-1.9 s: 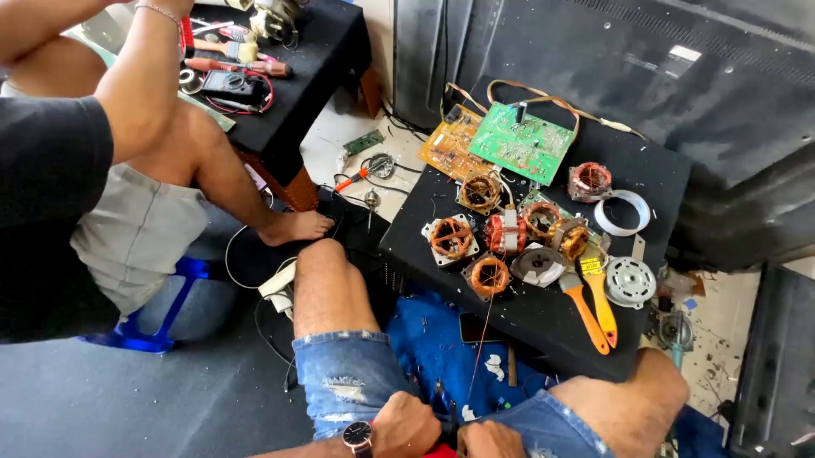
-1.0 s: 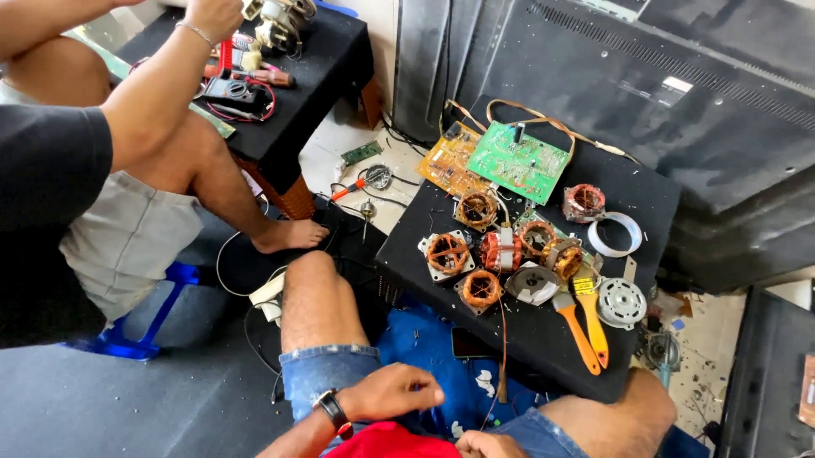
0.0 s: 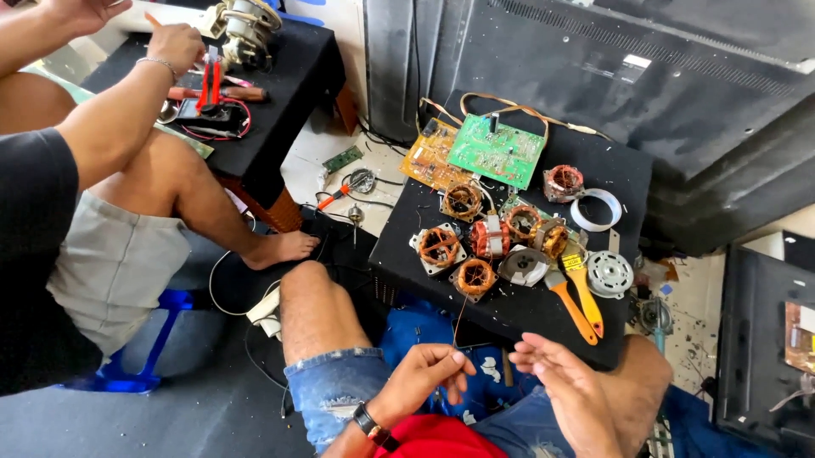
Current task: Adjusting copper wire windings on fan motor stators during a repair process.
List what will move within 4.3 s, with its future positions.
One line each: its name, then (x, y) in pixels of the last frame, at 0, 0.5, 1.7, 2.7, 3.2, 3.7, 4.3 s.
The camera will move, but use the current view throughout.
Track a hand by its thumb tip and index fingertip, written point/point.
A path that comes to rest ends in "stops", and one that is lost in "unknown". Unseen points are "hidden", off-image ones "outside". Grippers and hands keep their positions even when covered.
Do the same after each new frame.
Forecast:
thin copper wire strand: (457, 331) (452, 324) (494, 310) (481, 269) (490, 327) (490, 327) (481, 286)
left hand: (464, 353)/(474, 374) (456, 355)/(463, 356) (475, 299)/(476, 297) (462, 281)/(468, 270) (459, 280)/(472, 267) (462, 282)/(470, 266) (456, 279)/(471, 261)
right hand: (539, 365)/(525, 336) (522, 349)/(509, 326) (515, 322)/(508, 325) (491, 281)/(495, 293) (485, 272)/(493, 284) (475, 267)/(488, 276) (484, 285)/(487, 285)

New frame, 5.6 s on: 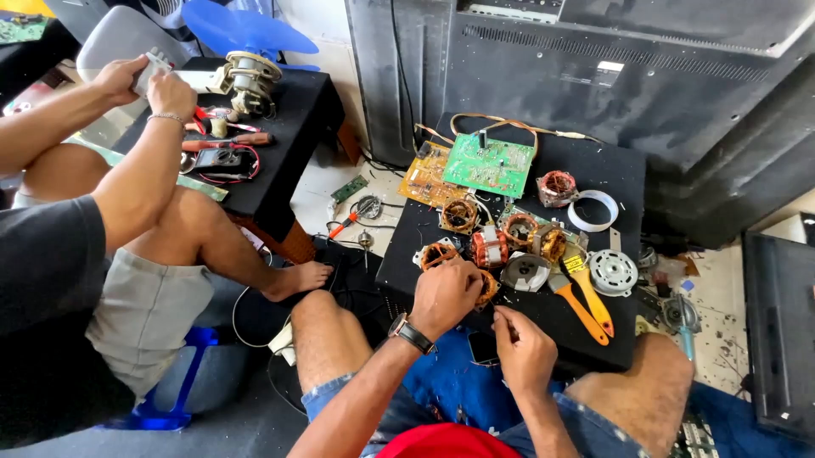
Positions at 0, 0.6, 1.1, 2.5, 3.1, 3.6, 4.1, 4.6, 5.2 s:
thin copper wire strand: (492, 308) (499, 278) (620, 236) (527, 326) (490, 346) (485, 343) (468, 354) (480, 335) (494, 316)
left hand: (473, 277)/(472, 289) (497, 267)/(494, 276) (456, 271)/(461, 260) (481, 300)/(480, 277) (482, 301)/(478, 283) (475, 302)/(482, 298) (472, 311)/(487, 313) (487, 323)/(491, 324) (475, 311)/(477, 306)
right hand: (498, 316)/(497, 307) (489, 296)/(502, 269) (584, 238)/(557, 233) (580, 354)/(557, 367) (512, 390)/(484, 396) (486, 382)/(464, 400) (509, 362)/(481, 366) (489, 352)/(478, 350) (507, 327)/(508, 343)

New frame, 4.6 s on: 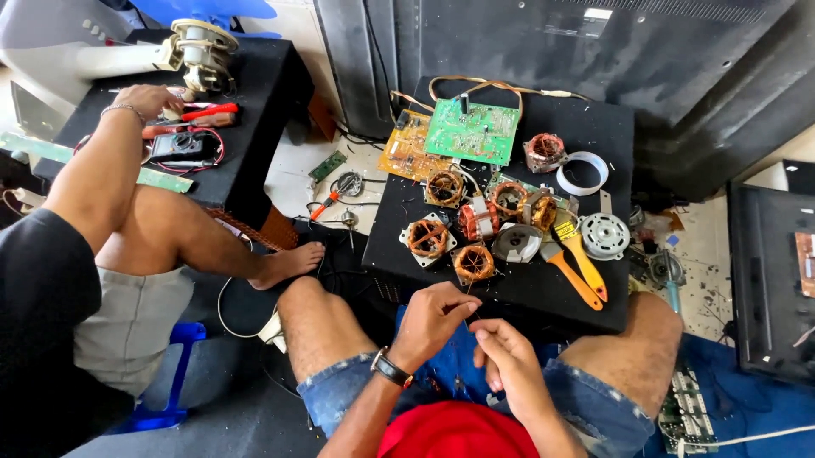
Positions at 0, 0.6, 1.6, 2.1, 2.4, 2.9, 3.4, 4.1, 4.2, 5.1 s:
thin copper wire strand: (469, 316) (482, 295) (471, 292) (470, 289) (461, 289) (464, 291) (468, 291) (491, 281) (493, 285) (518, 320)
left hand: (476, 303)/(479, 303) (462, 292)/(464, 286) (455, 291)/(459, 290) (453, 288)/(457, 292) (448, 283)/(454, 280) (458, 278)/(457, 270) (463, 269)/(461, 276) (453, 268)/(453, 272) (462, 271)/(462, 276) (470, 288)/(462, 251)
right hand: (479, 332)/(468, 331) (496, 305)/(498, 321) (479, 299)/(477, 321) (474, 297)/(476, 322) (468, 295)/(460, 310) (472, 293)/(462, 304) (471, 292)/(465, 307) (488, 304)/(497, 283) (474, 290)/(481, 262) (566, 329)/(552, 323)

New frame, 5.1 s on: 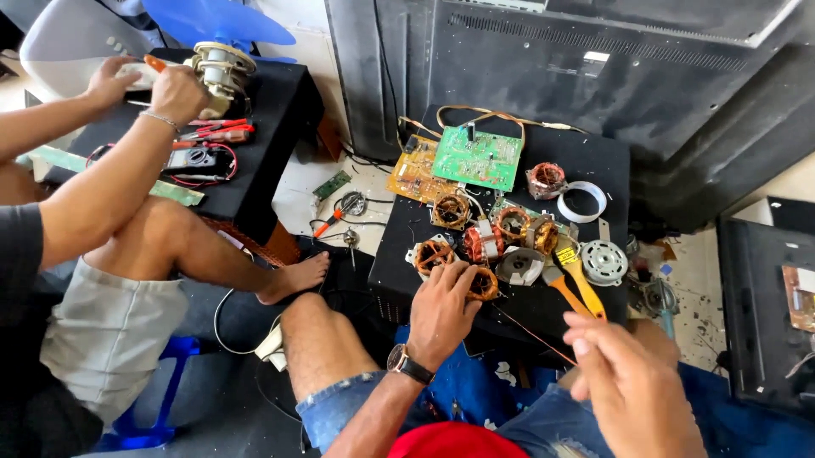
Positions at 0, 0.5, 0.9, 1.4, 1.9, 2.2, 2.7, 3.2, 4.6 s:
thin copper wire strand: (532, 335) (472, 340) (495, 340) (491, 350) (487, 348) (483, 352) (486, 348) (485, 341) (502, 318)
left hand: (480, 304)/(474, 267) (482, 299)/(475, 264) (484, 296)/(472, 263) (479, 300)/(479, 273) (481, 297)/(482, 279) (481, 300)/(484, 278) (477, 297)/(480, 279) (475, 287)/(472, 292) (478, 301)/(471, 290)
right hand: (580, 344)/(565, 338) (475, 355)/(466, 378) (508, 393)/(497, 412) (499, 404)/(484, 419) (483, 408)/(473, 410) (480, 405)/(465, 404) (490, 408)/(470, 401) (488, 386)/(471, 385) (521, 323)/(516, 322)

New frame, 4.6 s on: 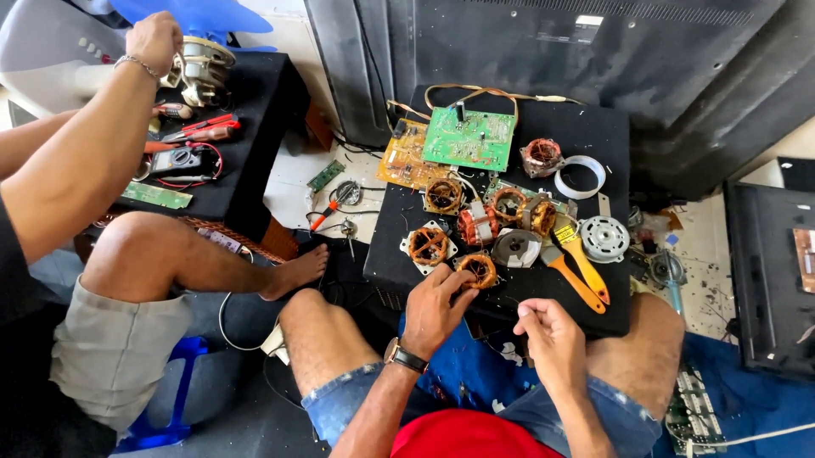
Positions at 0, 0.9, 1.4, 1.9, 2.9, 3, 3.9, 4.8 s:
thin copper wire strand: (502, 305) (484, 287) (485, 289) (482, 290) (473, 291) stops
left hand: (476, 289)/(469, 278) (476, 291)/(471, 276) (470, 286)/(471, 276) (467, 287)/(471, 276) (463, 288)/(470, 274) (462, 288)/(471, 273) (463, 281)/(467, 273) (463, 278)/(468, 273)
right hand: (521, 309)/(516, 309) (488, 294)/(485, 298) (492, 300)/(484, 301) (485, 298)/(481, 299) (479, 289)/(476, 293) (481, 288)/(477, 294) (473, 296)/(476, 293) (480, 294)/(475, 291)

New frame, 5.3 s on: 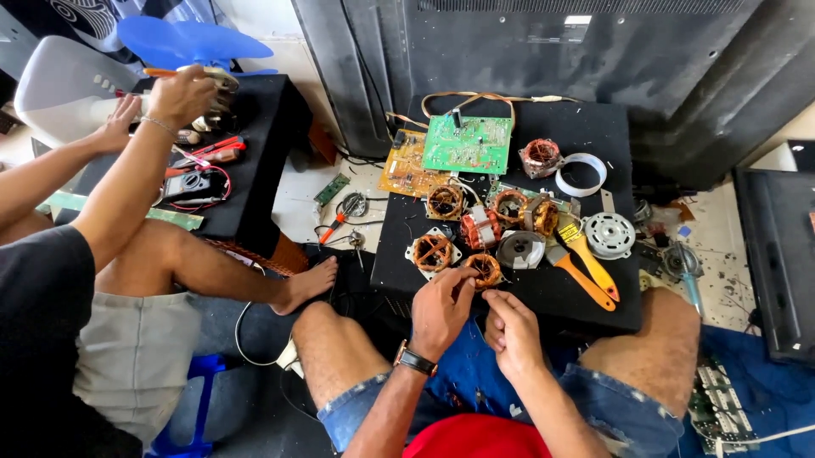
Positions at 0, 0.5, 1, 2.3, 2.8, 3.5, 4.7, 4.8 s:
thin copper wire strand: (480, 290) (483, 291) (482, 289) (482, 319) (485, 314) (466, 258) (510, 312) (512, 313)
left hand: (471, 279)/(474, 273) (471, 277)/(476, 274) (472, 278)/(479, 271) (472, 269)/(471, 279) (457, 261)/(461, 273) (444, 258)/(450, 253) (494, 287)/(486, 248) (496, 284)/(483, 249)
right hand: (490, 297)/(484, 296) (494, 294)/(487, 294) (493, 292)/(488, 292) (497, 310)/(496, 296) (505, 311)/(504, 296) (490, 247)/(474, 259) (527, 346)/(515, 366) (528, 340)/(513, 356)

